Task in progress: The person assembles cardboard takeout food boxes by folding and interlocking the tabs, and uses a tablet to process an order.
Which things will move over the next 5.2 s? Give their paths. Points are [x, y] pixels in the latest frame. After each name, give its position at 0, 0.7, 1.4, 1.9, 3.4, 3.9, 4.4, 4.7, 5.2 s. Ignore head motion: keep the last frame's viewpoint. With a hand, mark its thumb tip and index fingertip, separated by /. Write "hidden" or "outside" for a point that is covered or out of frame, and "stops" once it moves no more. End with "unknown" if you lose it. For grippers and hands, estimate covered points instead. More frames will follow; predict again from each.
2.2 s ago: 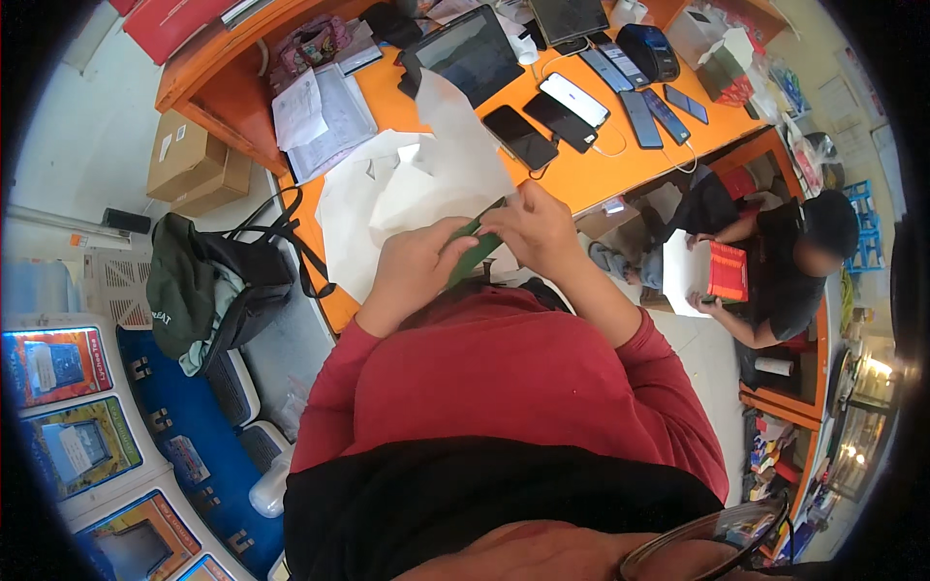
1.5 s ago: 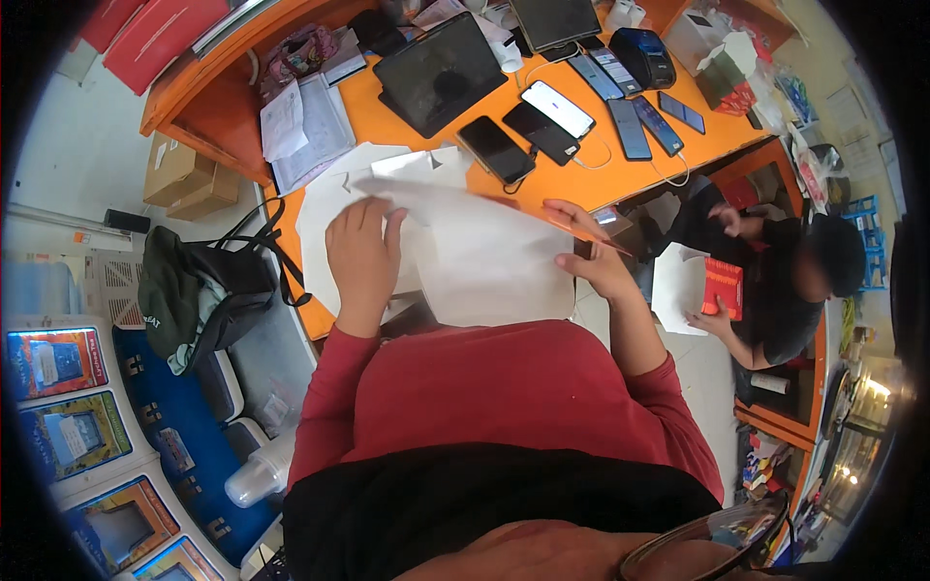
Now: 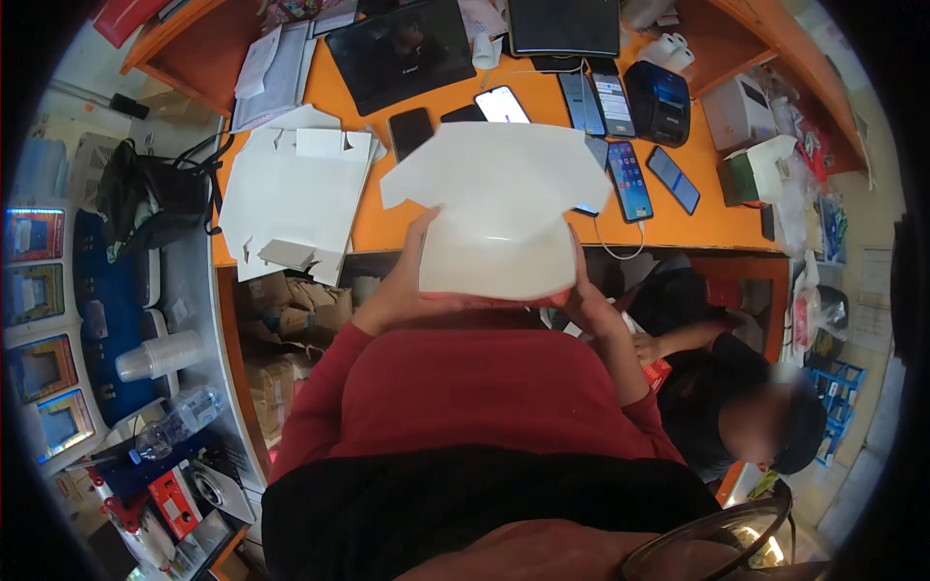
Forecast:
cardboard takeout box, white inside with red and green outside: [497, 229] [473, 195] [551, 133] [549, 149] stops
cardboard takeout box, white inside with red and green outside: [298, 196] [298, 196] [298, 196] [288, 196] [253, 214] [250, 234] [203, 215] [224, 210] [266, 171]
left hand: [465, 312]/[440, 209] [477, 286]/[401, 194] [301, 263]/[311, 246] [308, 267]/[317, 251] [273, 219]/[282, 224] [247, 274]/[253, 280] [209, 209]/[222, 201] [268, 231]/[274, 219] [270, 238]/[277, 234]
right hand: [584, 303]/[565, 228] [490, 271]/[488, 237] [538, 192]/[522, 160] [416, 229]/[398, 209] [299, 234]/[300, 228] [334, 171]/[350, 154] [231, 299]/[218, 260] [273, 245]/[265, 209] [380, 122]/[391, 87]

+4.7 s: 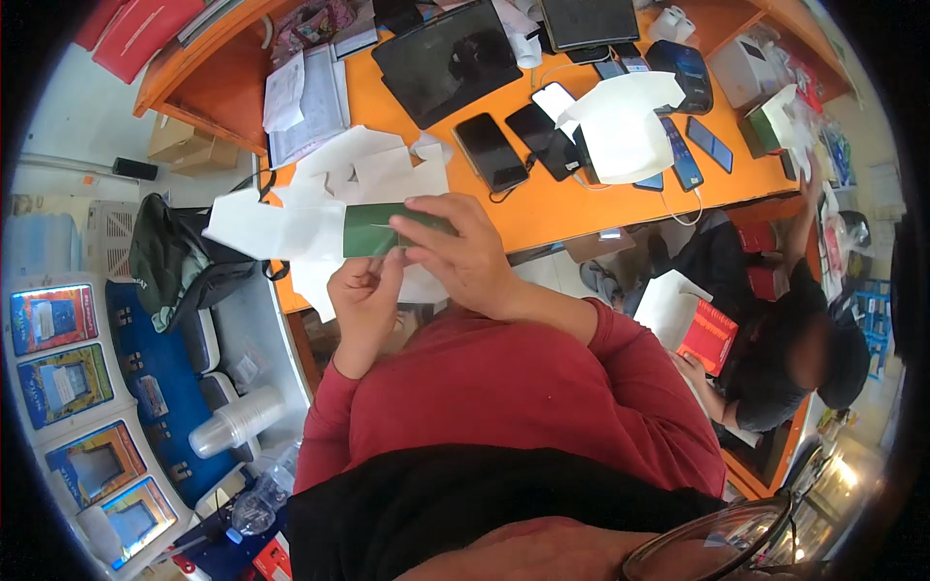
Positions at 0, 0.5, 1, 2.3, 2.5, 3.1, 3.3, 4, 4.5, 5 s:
cardboard takeout box, white inside with red and green outside: [349, 235] [348, 201] stops
left hand: [389, 254]/[392, 241] [368, 266]/[372, 261] [385, 269]/[379, 255] [386, 266]/[377, 253] [387, 264]/[378, 250] stops
right hand: [409, 267]/[399, 227] [457, 131]/[460, 95] [452, 110]/[450, 83] [445, 121]/[436, 95] [443, 127]/[429, 107] [444, 124]/[433, 103] stops

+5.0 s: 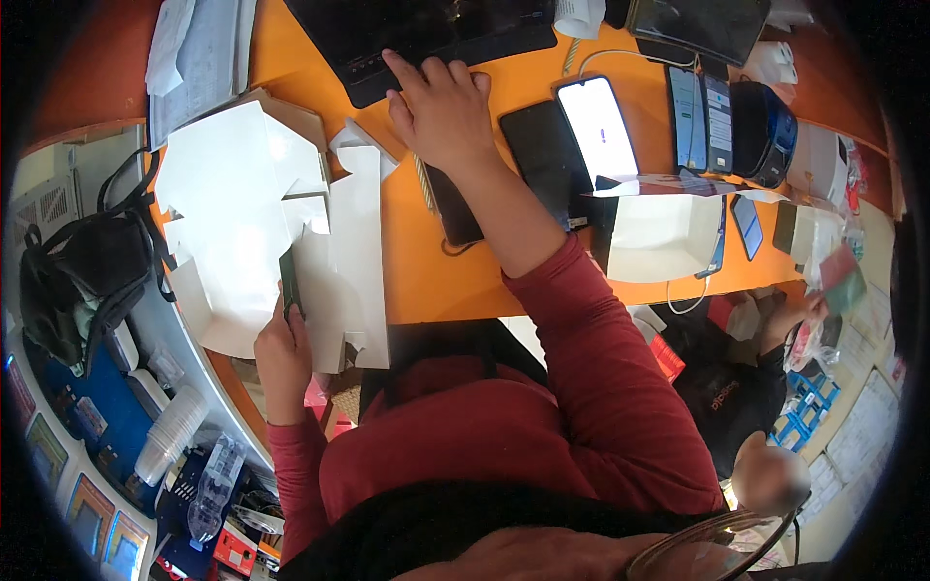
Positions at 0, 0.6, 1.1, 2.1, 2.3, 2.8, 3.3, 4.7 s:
cardboard takeout box, white inside with red and green outside: [238, 235] [238, 234] [238, 236] [239, 237] [238, 237] [239, 235] [239, 234] [299, 395]
left hand: [293, 308]/[283, 278] [292, 308]/[283, 280] [292, 308]/[283, 279] [293, 308]/[284, 280] [293, 309]/[284, 280] [293, 308]/[285, 282] [294, 307]/[285, 284] [386, 408]/[368, 387]
right hand: [398, 96]/[390, 57] [418, 101]/[395, 67] [395, 96]/[401, 56] [393, 97]/[394, 57] [393, 97]/[393, 57] [392, 98]/[394, 59] [393, 95]/[393, 60] [386, 415]/[400, 346]

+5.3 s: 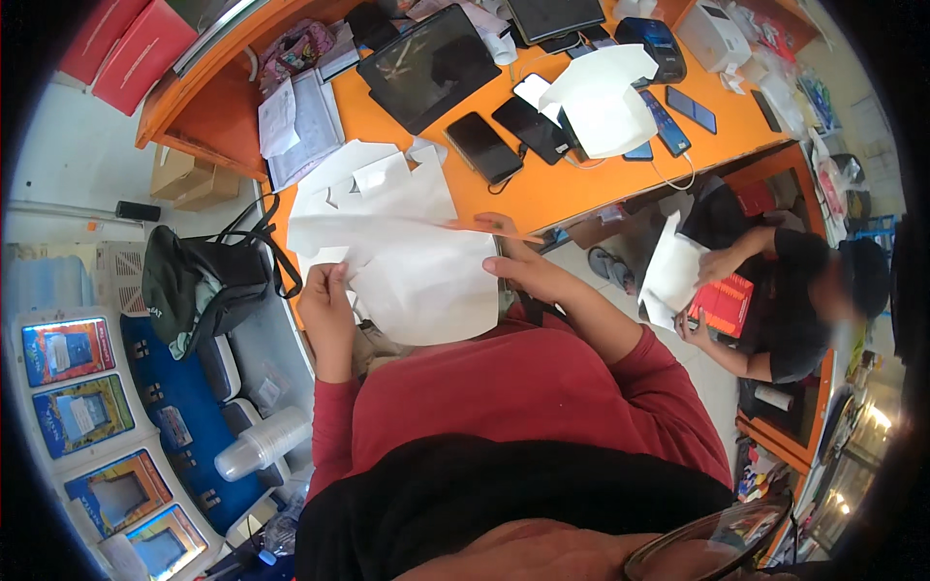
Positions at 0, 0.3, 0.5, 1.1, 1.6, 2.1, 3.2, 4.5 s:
cardboard takeout box, white inside with red and green outside: [418, 276] [418, 283] [425, 253] [575, 159] [682, 126] [705, 114] [619, 88] [634, 94]
left hand: [338, 267]/[335, 269] [374, 287]/[369, 293] [378, 306]/[350, 255] [527, 278]/[481, 187] [631, 233]/[588, 141] [667, 215]/[638, 125] [580, 193]/[577, 178] [571, 200]/[578, 185]
right hand: [480, 268]/[474, 225] [476, 272]/[478, 245] [490, 246]/[486, 230] [620, 288]/[621, 203] [690, 227]/[695, 191] [678, 207]/[695, 165] [575, 163]/[569, 156] [578, 176]/[581, 153]

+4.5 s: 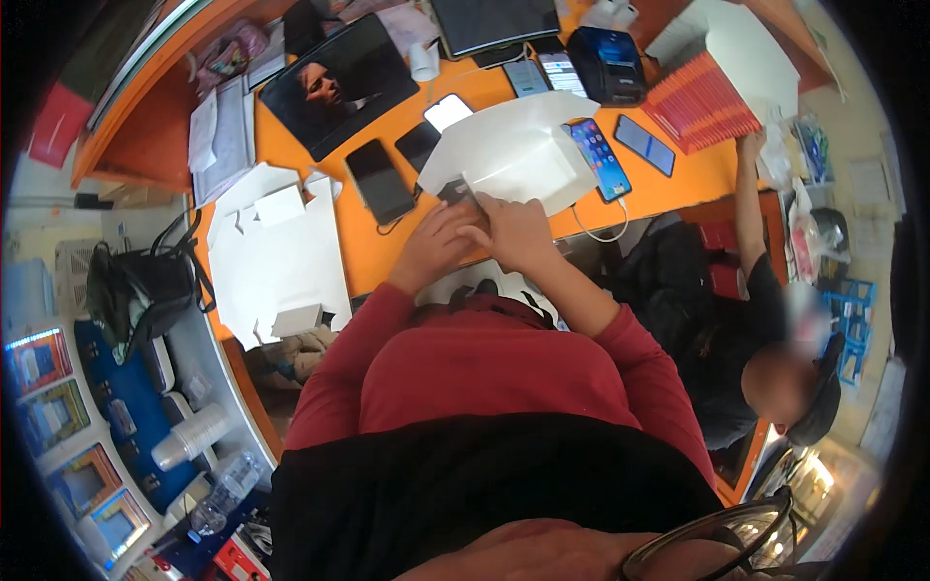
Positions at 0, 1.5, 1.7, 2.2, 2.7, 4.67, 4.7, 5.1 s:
cardboard takeout box, white inside with red and green outside: [516, 160] [467, 202] stops
cardboard takeout box, white inside with red and green outside: [279, 257] [272, 270] [262, 274] [253, 280] [223, 283] [329, 312] [329, 309] [336, 306]
left hand: [464, 248]/[471, 234] [247, 293]/[253, 295] [248, 304]/[251, 305] [172, 334]/[192, 307] [192, 313]/[202, 295] [254, 319]/[257, 314] [260, 322]/[263, 318] [283, 317]/[285, 319]
right hand: [473, 224]/[484, 196] [281, 297]/[282, 281] [265, 314]/[259, 309] [262, 297]/[246, 259] [239, 375]/[214, 344] [357, 329]/[362, 284] [358, 329]/[365, 286] [356, 331]/[369, 290]

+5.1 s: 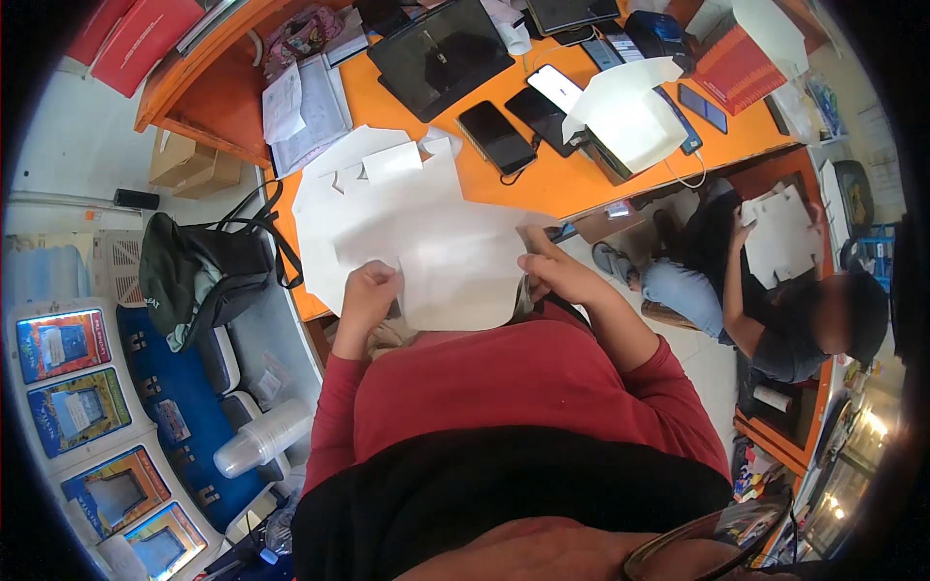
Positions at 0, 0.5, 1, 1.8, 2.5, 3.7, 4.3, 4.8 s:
cardboard takeout box, white inside with red and green outside: [455, 266] [498, 220] [598, 152] [673, 147] [626, 103] [629, 120] [643, 106] [643, 106]
left hand: [401, 276]/[400, 279] [465, 317]/[411, 193] [563, 243]/[483, 138] [644, 220]/[644, 137] [605, 194]/[602, 168] [610, 203]/[616, 185] [585, 208]/[594, 194] [515, 221]/[513, 201]
right hand: [516, 260]/[511, 229] [583, 204]/[545, 195] [641, 235]/[669, 154] [733, 187]/[759, 141] [617, 158]/[611, 150] [598, 163]/[602, 163] [816, 227]/[799, 215] [825, 262]/[854, 284]

